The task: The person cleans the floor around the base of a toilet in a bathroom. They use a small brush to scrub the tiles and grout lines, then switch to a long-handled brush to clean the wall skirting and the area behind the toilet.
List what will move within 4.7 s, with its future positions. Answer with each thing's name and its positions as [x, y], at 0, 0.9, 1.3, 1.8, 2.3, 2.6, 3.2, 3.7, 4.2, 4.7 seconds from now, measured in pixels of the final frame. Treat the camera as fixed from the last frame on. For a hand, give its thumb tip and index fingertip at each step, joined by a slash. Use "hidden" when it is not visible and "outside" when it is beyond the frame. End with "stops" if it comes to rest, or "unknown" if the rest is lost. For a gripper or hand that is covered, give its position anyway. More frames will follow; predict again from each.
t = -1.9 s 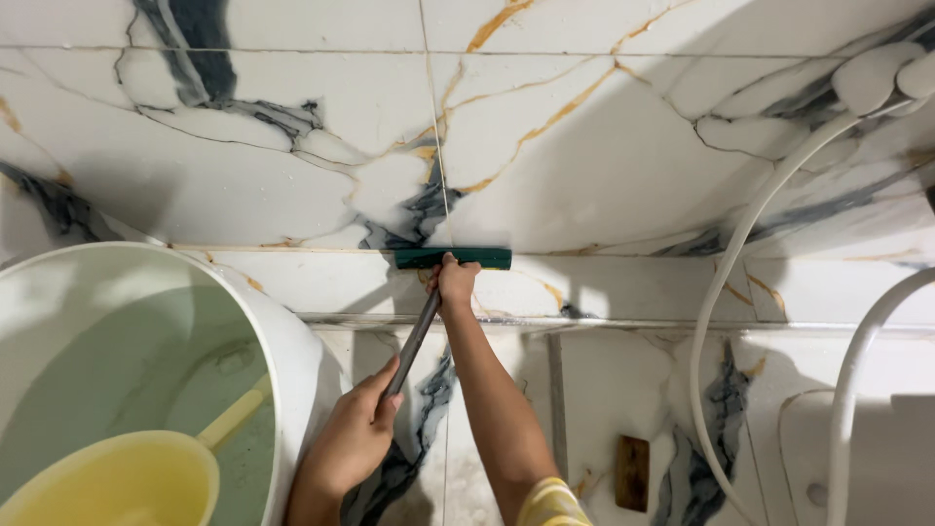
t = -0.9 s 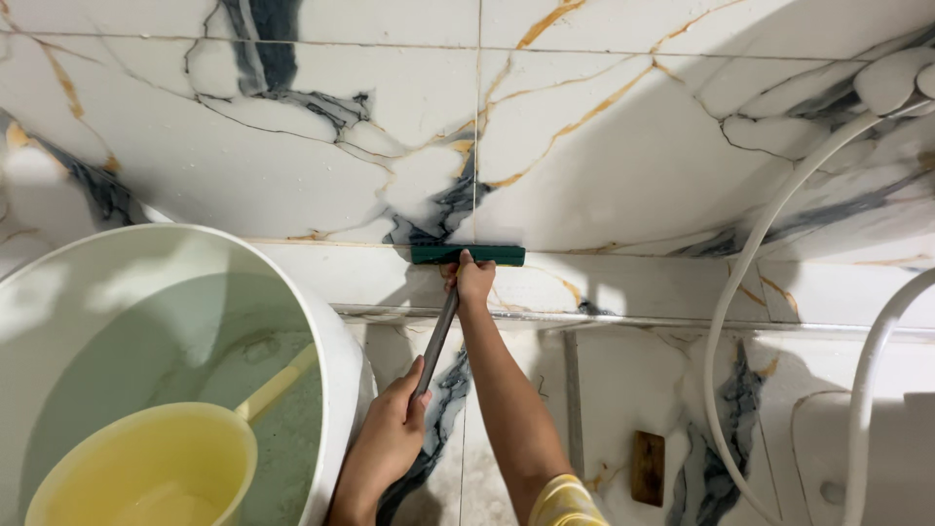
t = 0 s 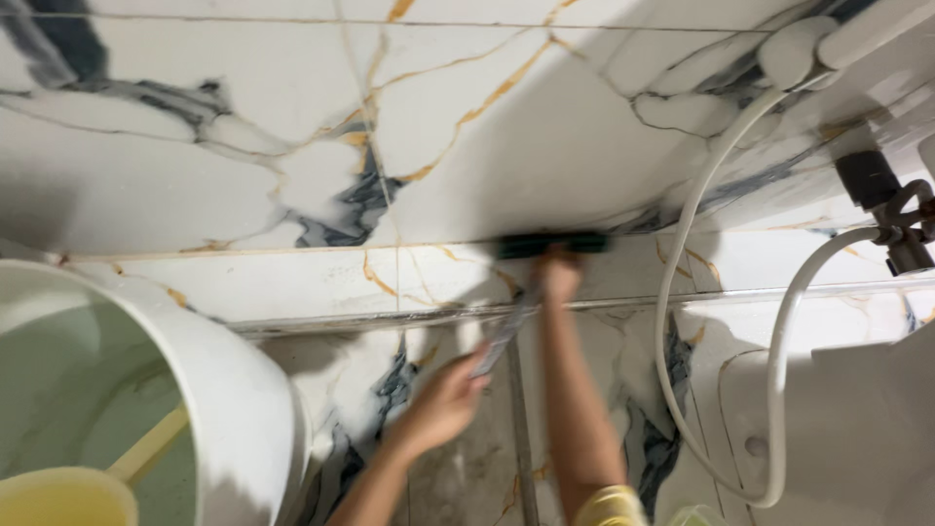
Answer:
long-handled green floor brush: [533, 292] [592, 264] [409, 278] [619, 257] [376, 267] [451, 272] [356, 251] [344, 226] [363, 225] [372, 255]
left hand: [481, 379]/[488, 340] [537, 320]/[545, 297] [367, 363]/[363, 343] [562, 318]/[565, 299] [309, 420]/[326, 394] [379, 395]/[389, 362] [295, 281]/[308, 316] [296, 273]/[309, 301] [306, 281]/[313, 305] [328, 306]/[349, 320]
right hand: [554, 232]/[548, 244] [630, 212]/[619, 217] [442, 226]/[450, 240] [664, 211]/[662, 218] [410, 216]/[413, 226] [494, 218]/[493, 225] [382, 232]/[387, 226] [400, 208]/[407, 220] [435, 188]/[435, 202] [405, 222]/[398, 229]

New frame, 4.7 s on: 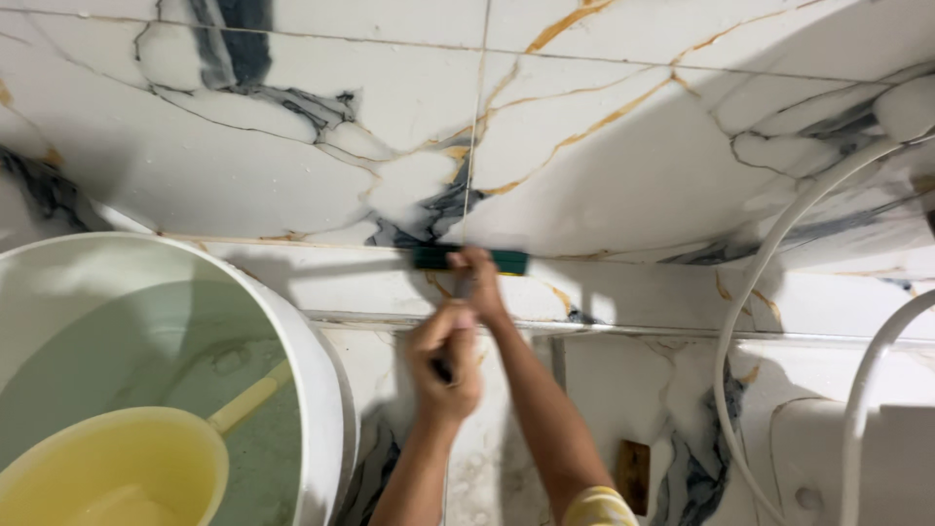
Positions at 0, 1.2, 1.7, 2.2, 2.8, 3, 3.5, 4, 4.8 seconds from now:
long-handled green floor brush: [465, 283] [532, 262] [587, 279] [449, 299] [458, 367] [407, 367] [406, 370] [460, 362] [519, 443]
left hand: [469, 320]/[476, 335] [549, 281]/[533, 307] [577, 276]/[574, 304] [500, 339]/[494, 350] [493, 436]/[490, 442] [433, 433]/[440, 453] [429, 430]/[436, 447] [461, 421]/[461, 440] [495, 374]/[475, 401]
right hand: [478, 258]/[469, 263] [539, 241]/[527, 241] [592, 243]/[588, 255] [417, 262]/[426, 271] [438, 325]/[440, 329] [391, 349]/[396, 349] [390, 338]/[394, 344] [450, 323]/[456, 326] [518, 451]/[521, 442]

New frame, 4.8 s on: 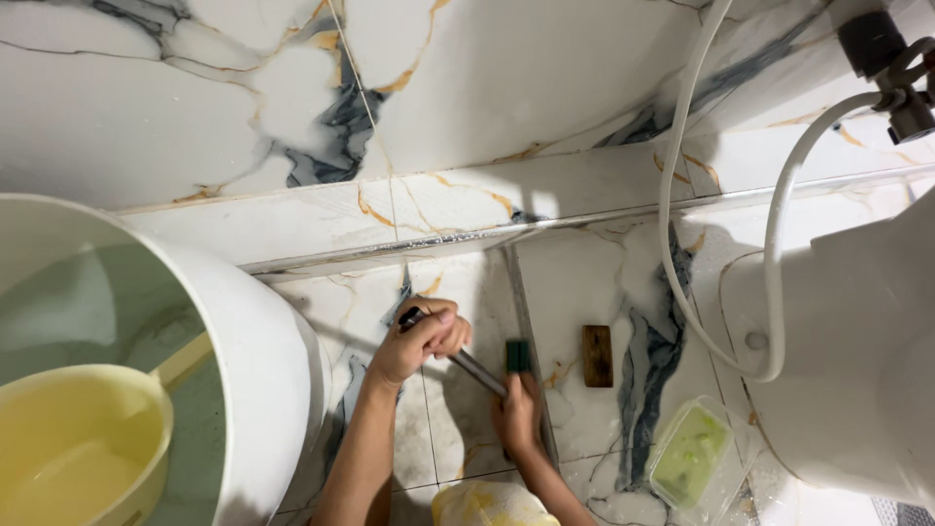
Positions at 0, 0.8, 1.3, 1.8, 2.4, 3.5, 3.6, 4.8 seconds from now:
long-handled green floor brush: [492, 383] [499, 317] [517, 317] [498, 305] [492, 337] [470, 374] [476, 360] [408, 317]
small wooden scrub brush: [598, 355] [598, 355] [598, 355] [598, 355] [598, 355] [646, 302] [537, 328] [554, 248]
left hand: [447, 310]/[428, 340] [462, 305]/[458, 329] [510, 306]/[495, 329] [468, 294]/[462, 317] [420, 312]/[411, 340] [372, 301]/[406, 329] [374, 294]/[409, 321] [256, 358]/[321, 354]
right hand: [502, 390]/[505, 382] [511, 307]/[512, 306] [519, 315]/[523, 313] [508, 307]/[510, 306] [504, 323]/[509, 328] [606, 306]/[620, 286] [531, 321]/[528, 304] [544, 278]/[546, 254]

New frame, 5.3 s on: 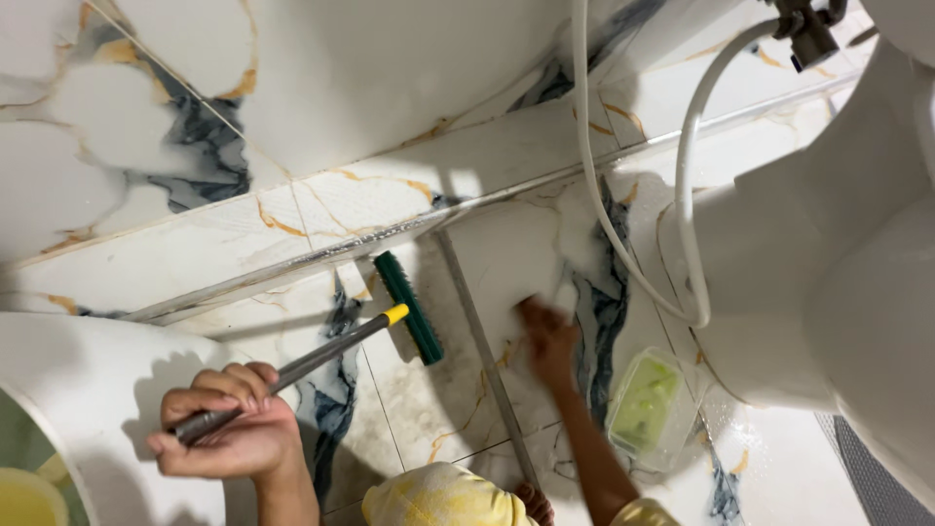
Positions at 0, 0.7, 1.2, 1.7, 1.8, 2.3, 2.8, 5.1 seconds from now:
long-handled green floor brush: [368, 327] [389, 402] [367, 426] outside stops
small wooden scrub brush: [532, 317] [555, 313] [671, 484] outside outside hidden hidden hidden
left hand: [153, 450]/[233, 417] [243, 351]/[261, 343] [307, 328]/[271, 321] [358, 178]/[261, 137] [341, 108]/[220, 36] unknown
right hand: [529, 326]/[531, 303] [527, 320]/[534, 297] [637, 446]/[659, 426] [702, 477]/[740, 472] [733, 482]/[770, 476] [651, 15]/outside unknown

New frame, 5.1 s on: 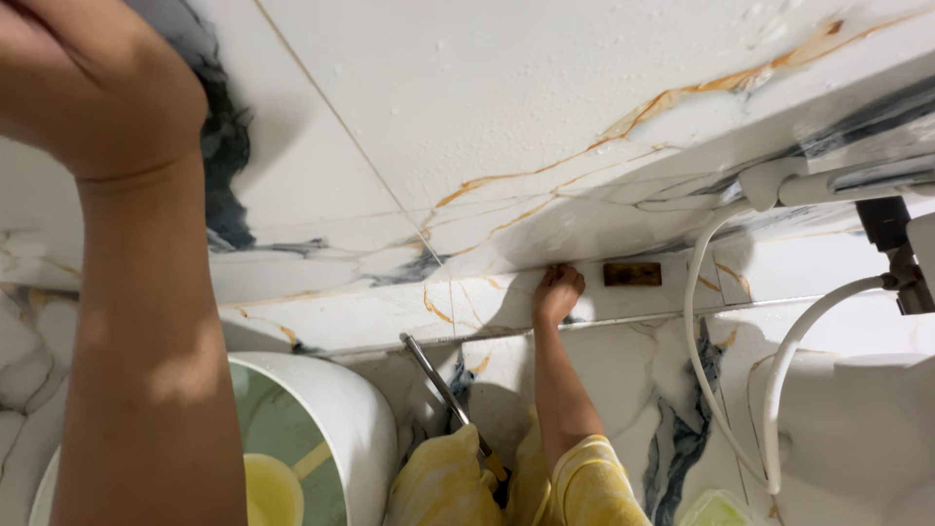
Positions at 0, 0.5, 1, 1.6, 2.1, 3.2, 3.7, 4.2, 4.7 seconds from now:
small wooden scrub brush: [633, 273] [633, 273] [633, 273] [633, 273] [633, 273] [572, 272] [506, 270] [513, 284] [511, 289]
right hand: [553, 273]/[560, 273] [580, 302]/[578, 300] [638, 427]/[640, 417] [531, 286]/[532, 269] [505, 250]/[510, 248] [598, 339]/[592, 336] [564, 264]/[569, 247] [569, 271]/[565, 247] [567, 266]/[560, 247]

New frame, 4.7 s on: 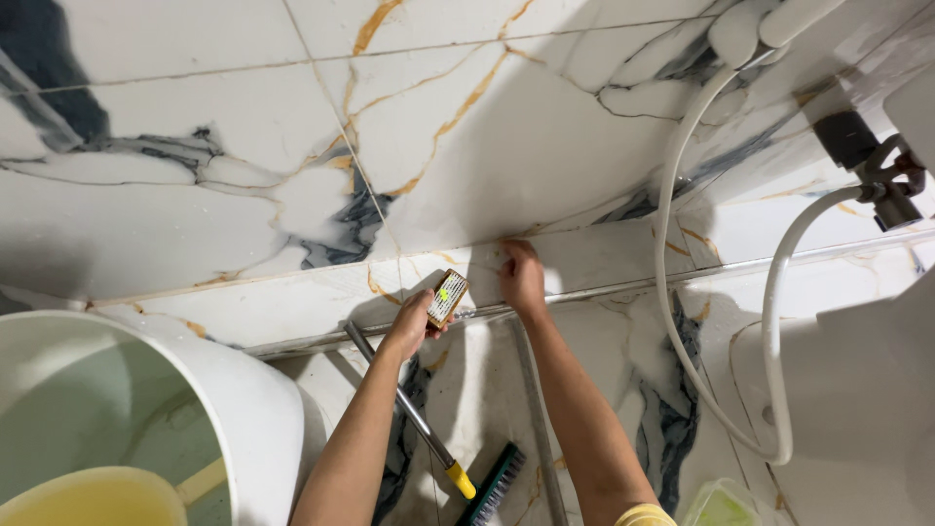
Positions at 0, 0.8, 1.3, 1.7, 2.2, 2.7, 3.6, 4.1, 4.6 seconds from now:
small wooden scrub brush: [447, 298] [454, 304] [456, 324] [463, 337] [455, 332] [450, 312] [457, 305] [459, 285] [464, 274]
left hand: [430, 291]/[448, 303] [437, 297]/[459, 310] [442, 311]/[458, 328] [449, 322]/[461, 344] [439, 321]/[458, 339] [431, 306]/[451, 321] [446, 289]/[459, 299] [448, 279]/[457, 281] [443, 277]/[450, 280]
right hand: [514, 265]/[504, 243] [522, 261]/[515, 241] [508, 265]/[497, 240] [499, 262]/[483, 246] [492, 268]/[470, 248] [500, 302]/[468, 295] [478, 300]/[459, 293] [479, 295]/[463, 286] [486, 285]/[477, 281]

